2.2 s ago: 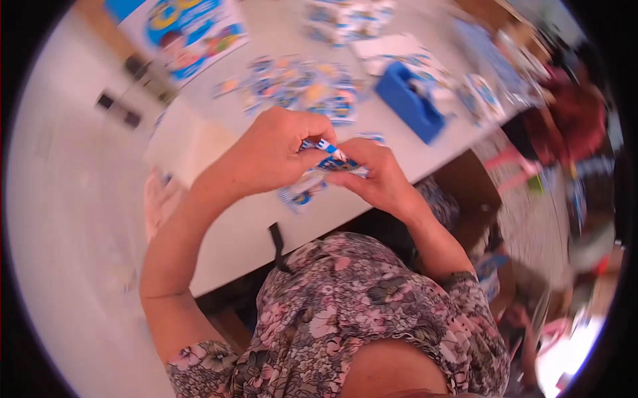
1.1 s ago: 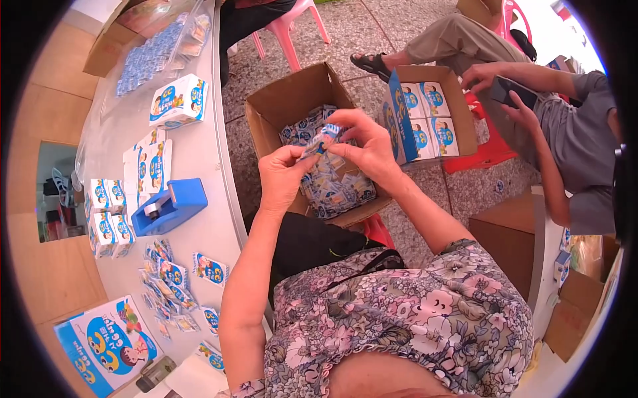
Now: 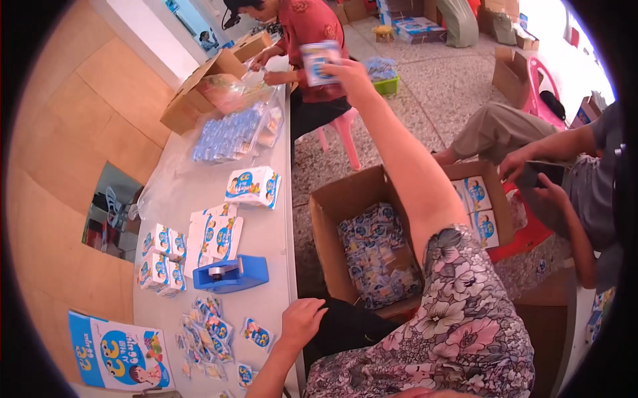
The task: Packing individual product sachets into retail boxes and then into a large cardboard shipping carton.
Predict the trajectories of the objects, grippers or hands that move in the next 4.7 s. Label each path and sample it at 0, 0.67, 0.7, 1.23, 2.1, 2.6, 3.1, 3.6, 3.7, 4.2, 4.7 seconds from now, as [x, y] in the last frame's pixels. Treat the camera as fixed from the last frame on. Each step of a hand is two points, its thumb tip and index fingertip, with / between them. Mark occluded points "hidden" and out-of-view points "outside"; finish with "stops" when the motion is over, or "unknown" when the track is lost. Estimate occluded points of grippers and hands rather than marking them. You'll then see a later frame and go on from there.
blue and white candy sachet: [321, 63] [325, 302] [322, 302] [321, 313] outside outside outside hidden hidden hidden hidden
stack of candy sachets: [245, 375] [245, 375] [245, 375] [245, 375] [245, 375] [245, 375] [259, 386] [263, 381] [263, 380] [265, 369] [265, 370]
left hand: [324, 308]/[319, 301] [324, 321]/[323, 315] [322, 320]/[322, 314] [323, 326]/[323, 318] outside unknown
right hand: [319, 76]/[318, 75] [337, 290]/[334, 292] [337, 274]/[333, 268] [450, 232]/[454, 224] [281, 370]/[268, 370] [273, 359]/[268, 354] [276, 370]/[245, 378] [272, 378]/[265, 374] [271, 377]/[260, 371] [276, 359]/[243, 348] [383, 251]/[373, 231]

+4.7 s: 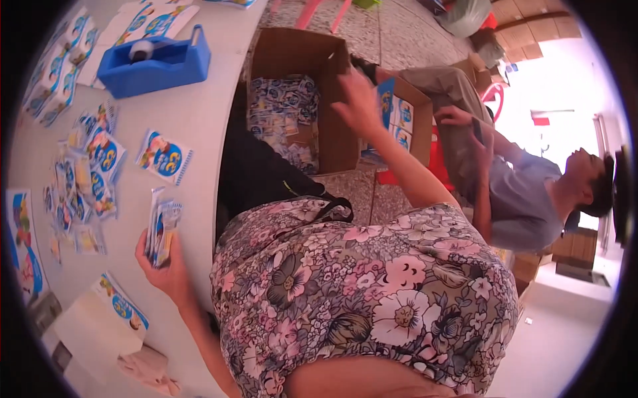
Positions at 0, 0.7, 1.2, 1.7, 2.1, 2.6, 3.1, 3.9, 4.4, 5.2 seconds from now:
stack of candy sachets: [162, 229] [167, 226] [171, 225] [172, 223] [174, 221] [176, 237] [172, 233] [167, 237] stops
blue and white candy sachet: [164, 156] [164, 156] [164, 156] [164, 156] [172, 178] hidden hidden hidden hidden hidden
left hand: [173, 237]/[145, 231] [188, 226]/[152, 221] [192, 226]/[155, 220] [191, 225]/[160, 220] [184, 228]/[165, 227] [187, 241]/[165, 239] [190, 237]/[165, 236] [187, 238]/[160, 241] [186, 238]/[158, 238] [190, 239]/[154, 236]
right hand: [338, 107]/[343, 82] [202, 211]/[173, 211] [194, 208]/[168, 210] [196, 203]/[178, 202] [177, 178]/[174, 164] [101, 135]/[90, 143] [80, 161]/[73, 163] [87, 180]/[76, 174] [94, 163]/[86, 161] [128, 159]/[130, 140]

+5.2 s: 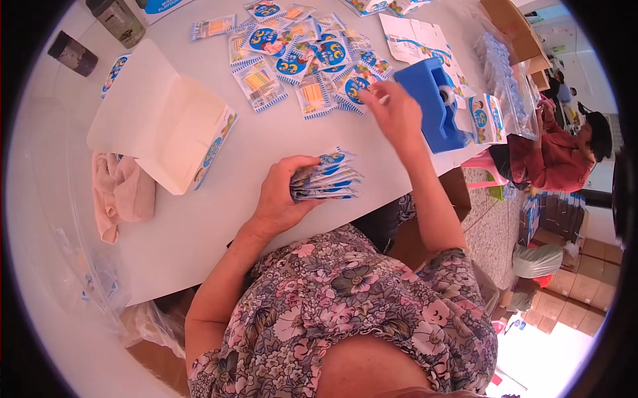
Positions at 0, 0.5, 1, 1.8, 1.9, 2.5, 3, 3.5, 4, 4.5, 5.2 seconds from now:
stack of candy sachets: [325, 178] [326, 177] [328, 181] [328, 177] [328, 174] [330, 180] [333, 181] [332, 184] [333, 183] [319, 187] [365, 166]
left hand: [322, 201]/[314, 166] [326, 199]/[320, 172] [323, 204]/[317, 170] [323, 203]/[313, 162] [323, 198]/[313, 164] [323, 208]/[317, 163] [325, 211]/[319, 161] [326, 210]/[319, 166] [323, 208]/[319, 164] [329, 213]/[307, 138] [213, 175]/[131, 152]
right hand: [356, 108]/[368, 102] [356, 126]/[362, 111] [351, 98]/[349, 80] [317, 98]/[307, 93] [321, 106]/[314, 101] [354, 93]/[352, 86] [356, 102]/[357, 86] [355, 146]/[344, 138] [351, 119]/[358, 103] [332, 203]/[312, 156] [354, 181]/[366, 142]

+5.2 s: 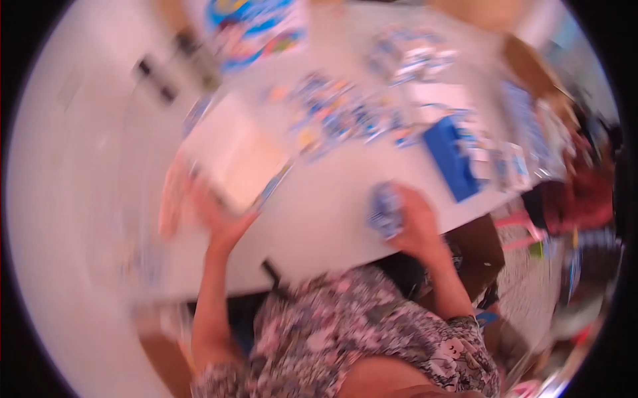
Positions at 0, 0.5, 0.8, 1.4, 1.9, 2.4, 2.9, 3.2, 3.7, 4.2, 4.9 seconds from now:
stack of candy sachets: [386, 210] [372, 198] [295, 189] [305, 209] [309, 205] [243, 200] [229, 195] stops
open white and blue retail box: [239, 159] [289, 178] [283, 178] [308, 199] [301, 196] [235, 195] [219, 190] stops
pile of loose candy sachets: [341, 111] [341, 111] [341, 111] [341, 111] [341, 111] [339, 119] [356, 143] [353, 151] [365, 148] stops
left hand: [265, 211]/[203, 177] [287, 215]/[282, 186] [306, 214]/[293, 187] [325, 235]/[268, 194] [320, 237]/[259, 197] [260, 228]/[196, 210] [339, 191]/[318, 154] [293, 85]/[277, 77] [312, 135]/[301, 125] [288, 161]/[277, 142] [335, 243]/[337, 238]
right hand: [379, 225]/[388, 191] [368, 227]/[372, 187] [295, 209]/[304, 164] [310, 206]/[304, 182] [320, 182]/[320, 175] [323, 115]/[328, 103] [341, 185]/[331, 160] [362, 219]/[359, 184] [371, 199]/[373, 171] [369, 212]/[378, 213] [379, 224]/[377, 218]

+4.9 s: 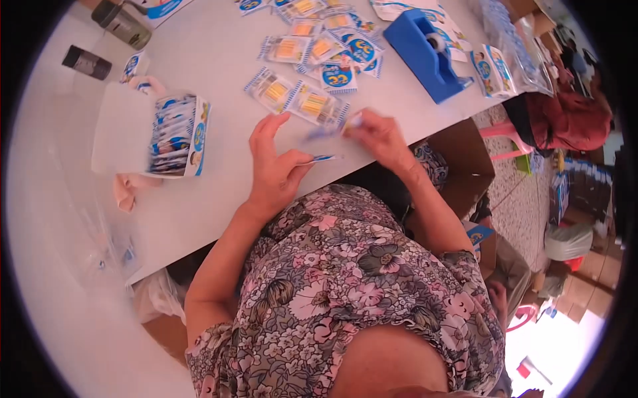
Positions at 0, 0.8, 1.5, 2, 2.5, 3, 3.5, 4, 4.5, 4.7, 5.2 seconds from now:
stack of candy sachets: [315, 159] [308, 163] [310, 149] [310, 144] [309, 142] [310, 143] [312, 145] [313, 143] [309, 139] [302, 136] [309, 134]
left hand: [302, 156]/[303, 150] [297, 169]/[296, 160] [305, 153]/[297, 136] [306, 158]/[299, 135] [307, 159]/[302, 138] [307, 154]/[300, 133] [309, 159]/[301, 132] [310, 161]/[303, 139] [310, 161]/[299, 134] [306, 154]/[293, 128] [307, 155]/[289, 126]
right hand: [353, 129]/[349, 122] [295, 120]/[297, 117] [300, 57]/[300, 49] [340, 55]/[332, 43] [325, 49]/[316, 38] [320, 52]/[319, 46] [308, 43]/[332, 40] [318, 46]/[331, 44] [302, 52]/[306, 50] [310, 58]/[315, 54] [291, 56]/[281, 55]

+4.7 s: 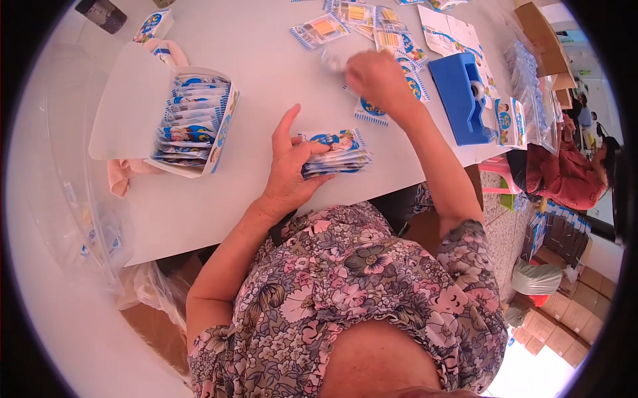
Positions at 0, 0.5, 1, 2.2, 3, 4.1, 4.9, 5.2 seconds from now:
stack of candy sachets: [334, 154] [340, 153] [348, 163] [354, 165] stops
left hand: [332, 172]/[328, 145] [331, 172]/[323, 140] [336, 184]/[339, 147] [337, 186]/[349, 149] [341, 190]/[348, 146] [343, 191]/[352, 144] [344, 198]/[349, 157] [344, 194]/[350, 153]
right hand: [355, 70]/[359, 67] [334, 60]/[323, 56] [378, 107]/[391, 106] [367, 126]/[361, 117] [360, 116]/[363, 112] [396, 109]/[397, 94] [415, 45]/[419, 37] [408, 48]/[410, 43]

